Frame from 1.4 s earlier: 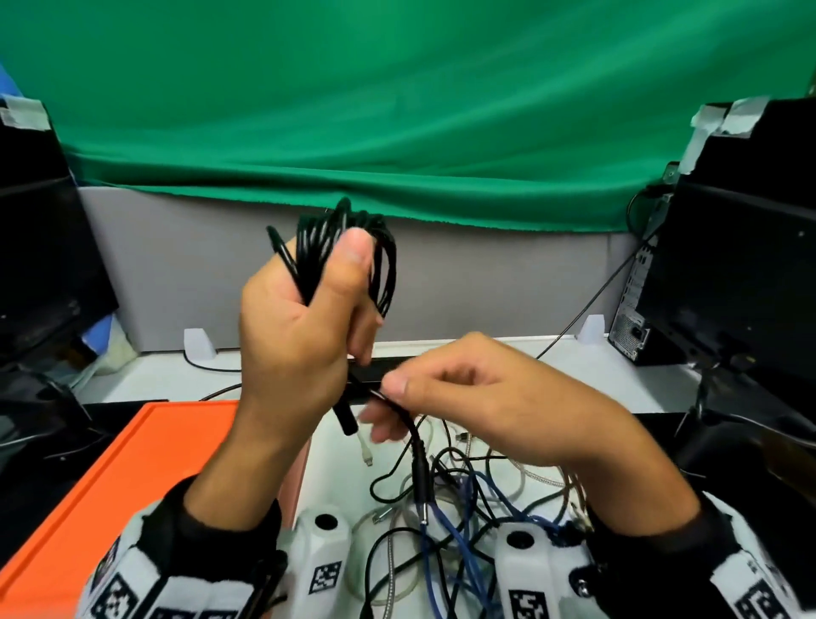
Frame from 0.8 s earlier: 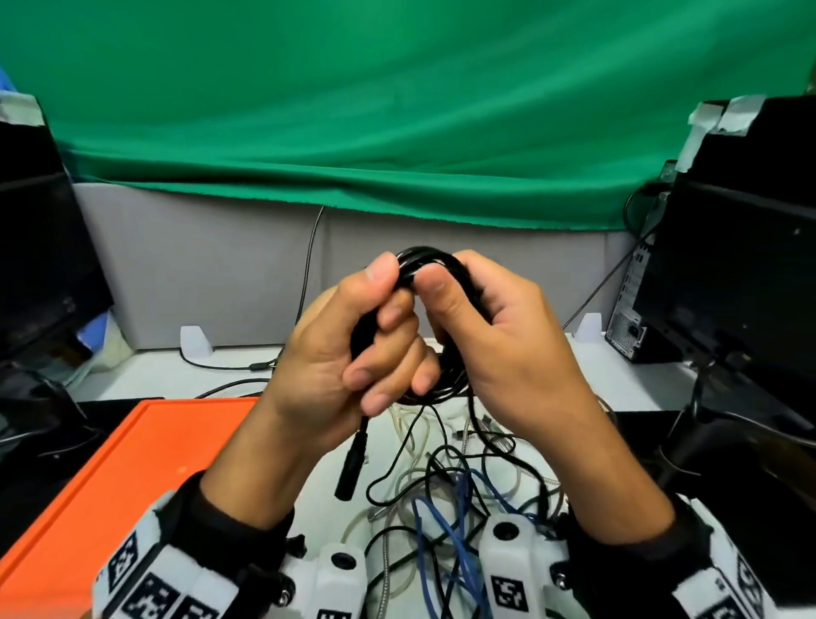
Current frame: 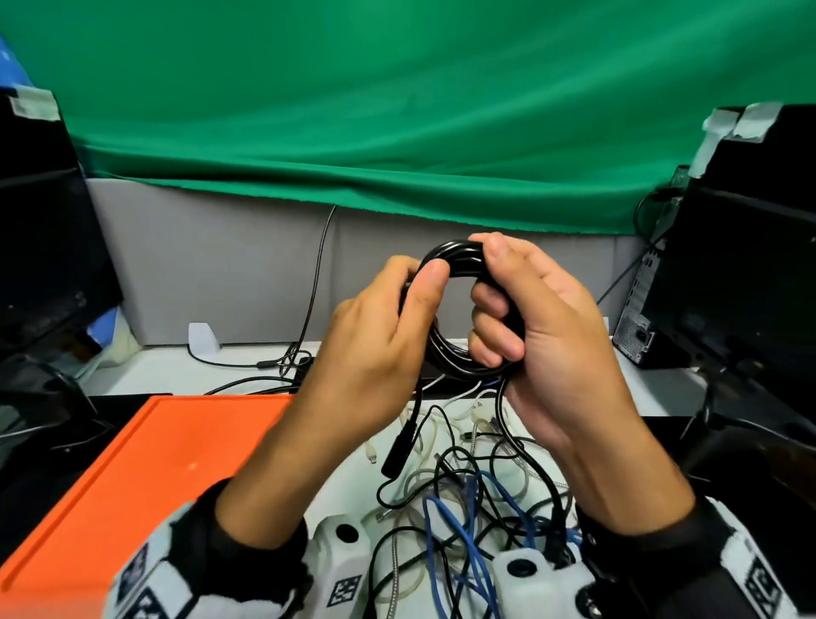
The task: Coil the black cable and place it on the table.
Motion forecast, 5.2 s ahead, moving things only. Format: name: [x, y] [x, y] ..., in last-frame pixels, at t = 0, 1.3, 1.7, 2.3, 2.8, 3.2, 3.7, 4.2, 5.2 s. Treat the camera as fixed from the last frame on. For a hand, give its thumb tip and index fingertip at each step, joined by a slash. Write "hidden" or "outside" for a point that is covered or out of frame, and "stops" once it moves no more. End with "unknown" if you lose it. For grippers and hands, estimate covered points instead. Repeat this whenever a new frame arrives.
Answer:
black cable: [462, 310] [430, 326] [450, 325] [427, 349] [394, 303] [428, 327] [426, 331] [405, 310] [384, 291]
left hand: [441, 262]/[441, 299] [417, 306]/[432, 277] [448, 293]/[456, 287] [431, 260]/[425, 318] [360, 213]/[364, 295] [403, 232]/[407, 323] [410, 237]/[406, 317] [375, 216]/[370, 302] [343, 212]/[362, 277]
right hand: [494, 245]/[476, 246] [432, 282]/[428, 291] [463, 273]/[453, 277] [443, 281]/[425, 285] [414, 382]/[428, 391] [498, 266]/[498, 272] [497, 261]/[484, 278] [460, 267]/[419, 333] [407, 324]/[388, 300]

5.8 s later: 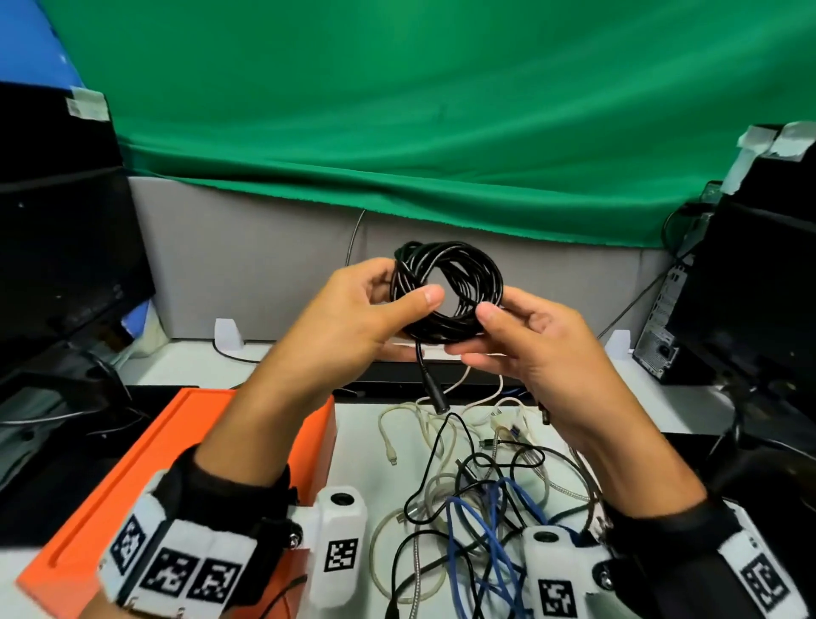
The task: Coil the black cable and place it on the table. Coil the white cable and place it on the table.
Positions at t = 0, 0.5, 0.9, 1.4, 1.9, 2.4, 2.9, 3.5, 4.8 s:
black cable: [446, 292] [381, 330] hidden hidden hidden [381, 350] stops
white cable: [431, 430] [431, 430] [431, 430] [431, 430] [427, 383] [416, 254] [420, 205] [504, 331] [421, 254]
left hand: [440, 290]/[437, 295] [359, 258]/[347, 297] [367, 335]/[367, 344] [375, 332]/[373, 348] [427, 348]/[430, 327] [369, 190]/[383, 232] [327, 161]/[390, 158] [499, 334]/[517, 380] [416, 237]/[425, 266]
right hand: [483, 307]/[460, 292] [391, 325]/[399, 332] unknown

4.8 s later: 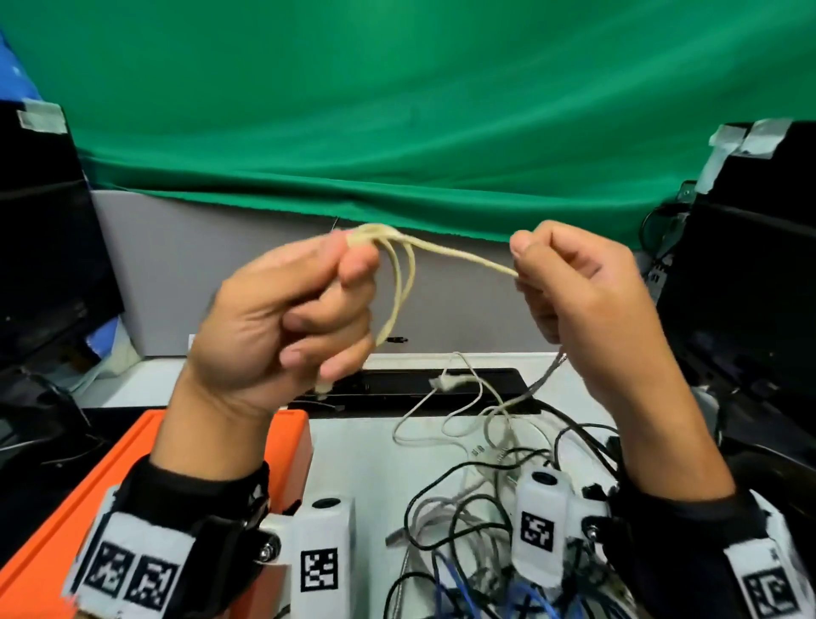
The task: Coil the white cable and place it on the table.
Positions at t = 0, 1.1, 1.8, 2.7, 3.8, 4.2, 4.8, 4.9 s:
white cable: [395, 262] [434, 286] [407, 297] [417, 291] [439, 281] [457, 282] stops
left hand: [364, 246]/[373, 277] [422, 265]/[426, 307] [420, 288]/[410, 319] [409, 212]/[420, 269] [420, 229]/[424, 283] [416, 281]/[417, 295] [425, 267]/[413, 248] [419, 277]/[428, 252]
right hand: [515, 239]/[531, 292] [478, 268]/[480, 300] [411, 372]/[441, 377] [448, 240]/[422, 257] [456, 240]/[439, 290] [472, 246]/[491, 293] [463, 251]/[475, 290] [468, 251]/[477, 294]

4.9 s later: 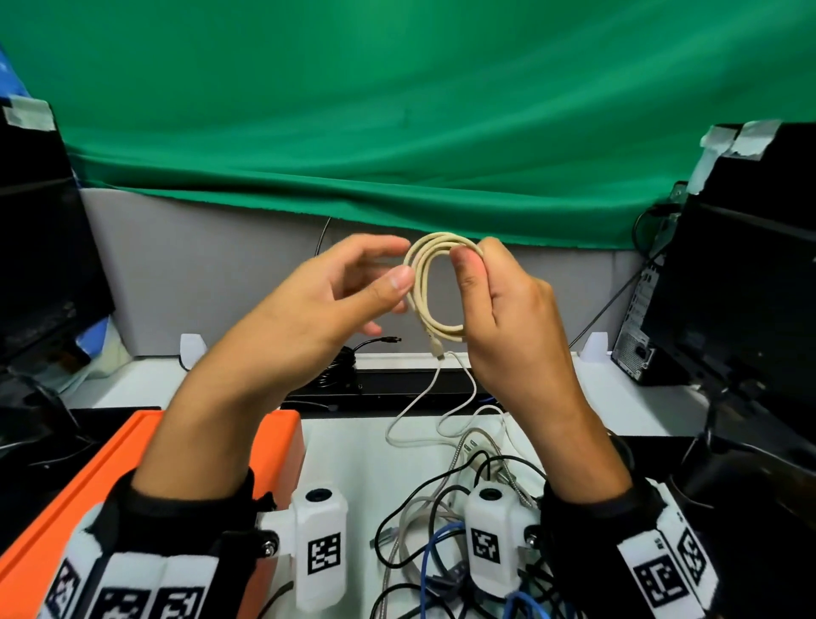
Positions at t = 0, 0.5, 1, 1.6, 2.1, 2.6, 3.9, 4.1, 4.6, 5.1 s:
white cable: [444, 285] [440, 289] [444, 286] [425, 292] [461, 276] [448, 266] [428, 291] [426, 288] [411, 301] [426, 302]
left hand: [408, 277]/[418, 252] [412, 287]/[417, 304] [443, 267]/[430, 291] [407, 255]/[411, 293] [493, 344]/[459, 192] [459, 300]/[454, 232] [445, 291]/[409, 267] [440, 276]/[423, 267] [392, 278]/[426, 268] [424, 273]/[420, 302]
right hand: [457, 251]/[467, 294] [472, 234]/[450, 287] [465, 228]/[446, 270] [442, 250]/[414, 253] [489, 234]/[468, 281] [475, 240]/[451, 267] [445, 265]/[448, 289] [442, 268]/[446, 281] [420, 277]/[415, 286] [456, 280]/[435, 298]

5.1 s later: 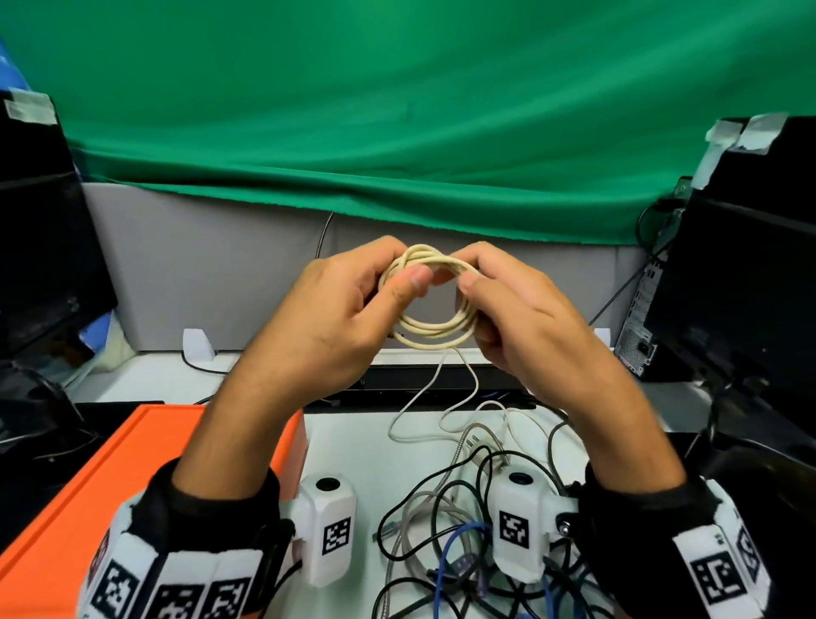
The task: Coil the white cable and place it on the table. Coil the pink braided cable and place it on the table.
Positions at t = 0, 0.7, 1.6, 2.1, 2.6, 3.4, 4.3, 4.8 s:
white cable: [430, 296] [435, 275] [441, 258] [412, 255] [417, 251] [407, 251] [392, 336] [388, 356]
left hand: [428, 267]/[424, 297] [421, 248]/[417, 287] [419, 224]/[399, 262] [393, 230]/[392, 262] [401, 250]/[402, 265] [402, 257]/[394, 262] unknown
right hand: [461, 274]/[439, 293] [477, 238]/[462, 242] [470, 244]/[455, 254] [414, 281]/[407, 227] [469, 257]/[449, 224] [451, 265]/[419, 271] unknown

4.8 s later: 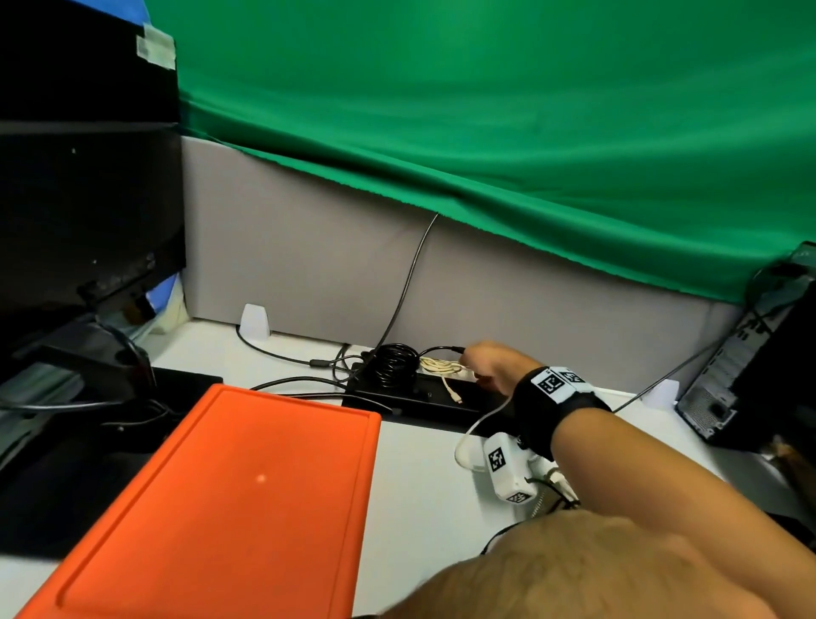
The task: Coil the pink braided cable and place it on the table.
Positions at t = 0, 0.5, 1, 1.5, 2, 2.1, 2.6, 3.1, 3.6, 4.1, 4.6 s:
pink braided cable: [556, 589] [556, 589] [600, 506] [740, 416] outside outside outside outside [746, 338] [671, 274] outside

